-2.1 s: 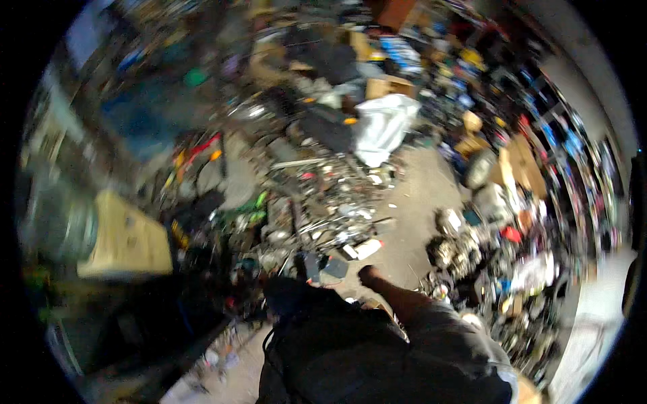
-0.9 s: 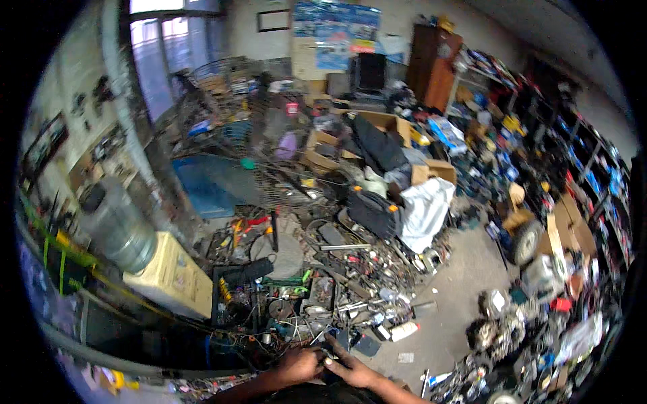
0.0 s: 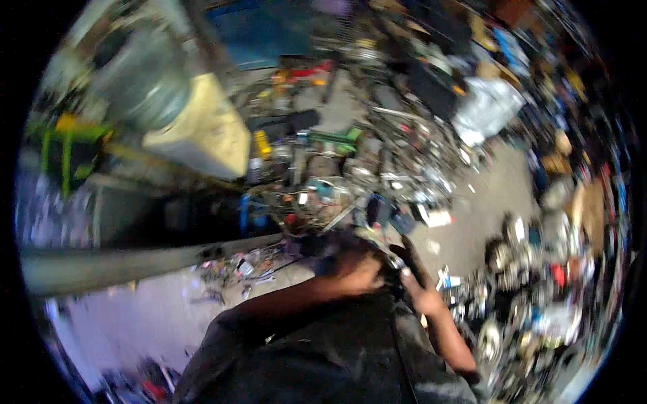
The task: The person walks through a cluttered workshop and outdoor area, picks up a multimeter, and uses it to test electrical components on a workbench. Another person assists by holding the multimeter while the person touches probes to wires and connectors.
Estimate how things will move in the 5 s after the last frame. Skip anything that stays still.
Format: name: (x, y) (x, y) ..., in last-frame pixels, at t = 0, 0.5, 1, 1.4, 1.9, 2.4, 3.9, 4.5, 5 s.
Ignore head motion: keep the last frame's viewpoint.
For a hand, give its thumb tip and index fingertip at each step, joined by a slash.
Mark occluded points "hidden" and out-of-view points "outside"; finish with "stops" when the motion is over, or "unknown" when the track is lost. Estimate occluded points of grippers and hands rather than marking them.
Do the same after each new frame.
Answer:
left hand: (381, 281)/(380, 264) (387, 303)/(393, 297) (432, 296)/(444, 285) (433, 232)/(428, 220) (374, 222)/(369, 221) (280, 321)/(281, 321) (191, 384)/(193, 385) (145, 366)/(147, 367) (111, 349)/(112, 349)
right hand: (402, 272)/(405, 243) (411, 309)/(422, 284) (465, 291)/(465, 278) (495, 248)/(488, 239) (394, 203)/(390, 204) (325, 226)/(331, 229) (164, 298)/(164, 295) (123, 298)/(123, 297) (110, 291)/(111, 290)

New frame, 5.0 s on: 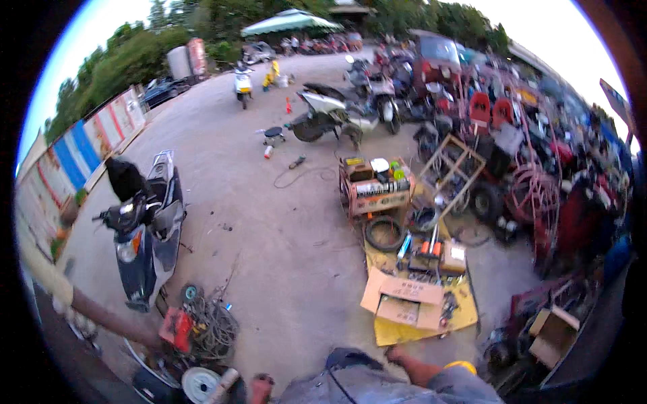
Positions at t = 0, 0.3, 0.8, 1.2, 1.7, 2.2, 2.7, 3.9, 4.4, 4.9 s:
orange and black digital multimeter: hidden hidden hidden hidden hidden hidden (368, 227) (247, 126) (201, 111) (213, 116)
red and black test probes with leads: hidden hidden hidden hidden hidden hidden (375, 224) (266, 155) (265, 162) (240, 128)
left hand: (266, 380)/(266, 380) (253, 362)/(254, 363) (245, 237)/(245, 237) (262, 240)/(260, 241) (281, 216)/(278, 217) (281, 214)/(277, 217) (274, 213)/(270, 217) (245, 126)/(248, 127) (199, 111)/(201, 111) (213, 115)/(214, 117)
right hand: (381, 357)/(379, 355) (347, 288)/(349, 289) (340, 238)/(345, 240) (345, 224)/(348, 228) (349, 226)/(353, 228) (354, 223)/(358, 224) (365, 227)/(371, 231) (262, 156)/(261, 157) (264, 160)/(267, 163) (239, 127)/(240, 129)

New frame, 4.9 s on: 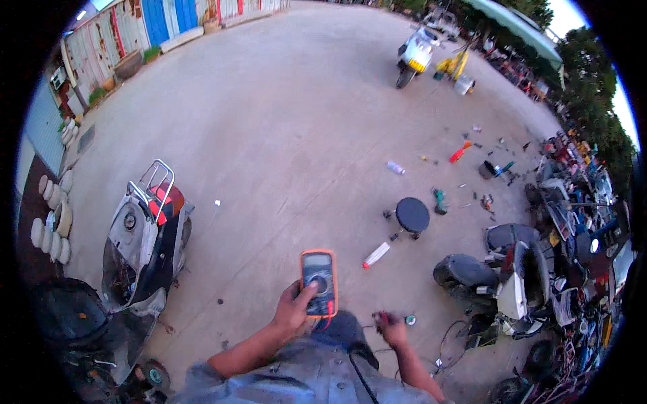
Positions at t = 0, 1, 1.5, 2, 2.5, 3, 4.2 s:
orange and black digital multimeter: (318, 284) (371, 60) (379, 37) (373, 25) (372, 19) (370, 14) (380, 12)
red and black test probes with leads: (382, 319) (361, 61) (385, 40) (367, 24) hidden hidden hidden
left hand: (318, 284)/(324, 282) (367, 54)/(367, 57) (377, 36)/(376, 33) (369, 20)/(368, 18) (369, 15)/(369, 14) (368, 11)/(368, 9) (378, 11)/(380, 11)
right hand: (381, 320)/(378, 319) (373, 63)/(371, 69) (379, 39)/(378, 43) (375, 24)/(373, 27) (374, 18)/(372, 20) (371, 13)/(370, 15) (380, 12)/(380, 14)

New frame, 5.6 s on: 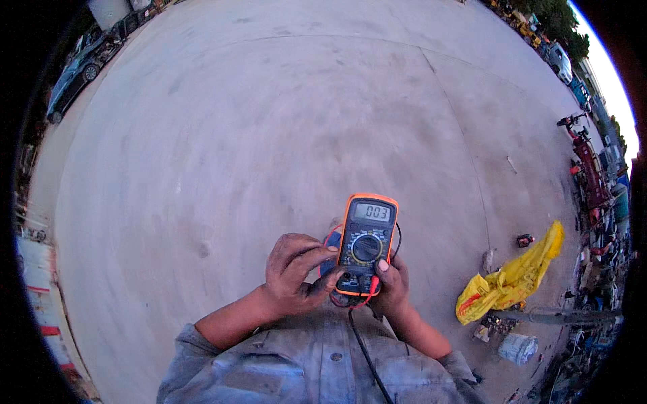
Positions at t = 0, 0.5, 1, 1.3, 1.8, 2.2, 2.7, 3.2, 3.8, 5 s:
orange and black digital multimeter: (366, 245) (373, 101) (384, 26) (422, 53) (398, 10) (428, 2) (429, 16) outside outside outside
red and black test probes with leads: (394, 247) (390, 98) (402, 25) (434, 60) (407, 14) (436, 8) (434, 22) outside outside outside
left hand: (338, 268)/(336, 251) (348, 99)/(346, 86) (378, 12)/(378, 3) (418, 53)/(419, 44) (400, 10)/(395, 11) outside (424, 10)/(425, 9) outside outside outside
right hand: (380, 263)/(364, 244) (380, 103)/(369, 110) (396, 26)/(387, 33) (427, 60)/(420, 63) (403, 15)/(402, 18) (435, 6)/(428, 10) (432, 19)/(425, 24) outside outside outside

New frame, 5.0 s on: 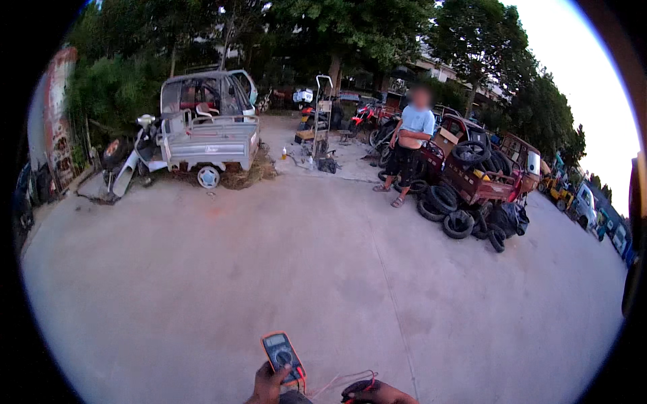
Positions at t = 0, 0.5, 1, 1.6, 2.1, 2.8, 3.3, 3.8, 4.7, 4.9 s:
orange and black digital multimeter: (283, 358) (322, 216) (328, 172) (341, 139) (333, 130) (331, 121) (328, 113) (330, 112) (340, 112) (339, 110)
red and black test probes with leads: (361, 390) (357, 252) (358, 178) (359, 156) (355, 137) (348, 128) (345, 118) (343, 115) stops
left hand: (289, 364)/(289, 359) (327, 218)/(325, 221) (330, 172)/(328, 176) (342, 138)/(341, 142) (335, 129)/(334, 132) (333, 120)/(332, 122) (330, 113)/(329, 114) (331, 112)/(330, 113) (343, 110)/(340, 112) (341, 108)/(340, 110)
right hand: (352, 397)/(346, 395) (352, 258)/(348, 256) (353, 179)/(352, 181) (355, 155)/(353, 158) (353, 137)/(350, 139) (346, 127)/(344, 129) (343, 118)/(342, 119) (342, 114)/(341, 116) stops

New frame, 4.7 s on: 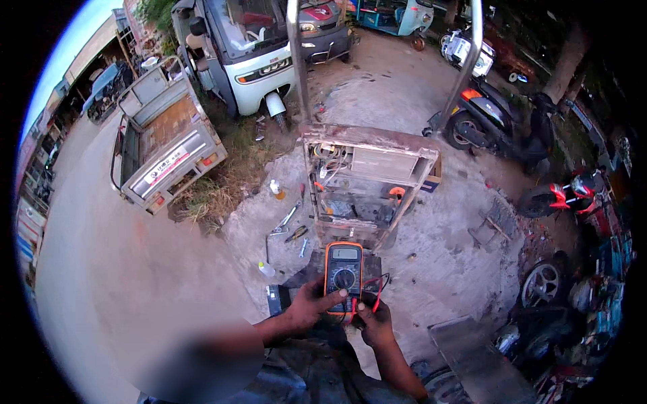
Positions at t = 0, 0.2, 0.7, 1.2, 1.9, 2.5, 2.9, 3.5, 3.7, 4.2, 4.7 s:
orange and black digital multimeter: (344, 279) (348, 267) (413, 134) (397, 90) (401, 99) (402, 95) (396, 93) stops
red and black test probes with leads: (378, 298) (375, 289) (433, 155) (420, 108) (427, 114) (429, 109) (423, 107) stops
wire bundle with yellow connector block: (332, 158) (332, 158) (332, 147) (342, 149) (329, 156) (332, 160) (332, 147) (337, 155) (340, 150) (341, 143) (339, 151)
left hand: (346, 294)/(346, 280) (344, 281)/(348, 269) (322, 158)/(315, 148) (334, 152)/(326, 143) (332, 168)/(333, 155) (331, 178)/(335, 166) (344, 161)/(340, 148) (331, 173)/(336, 162) (333, 167)/(338, 154) (344, 146)/(336, 136) (343, 163)/(330, 156)
right hand: (358, 305)/(355, 297) (353, 295)/(354, 282) (422, 152)/(419, 152) (405, 99)/(406, 104) (413, 111)/(412, 114) (416, 106)/(412, 110) (410, 101)/(406, 105) (402, 105)/(401, 107) stops

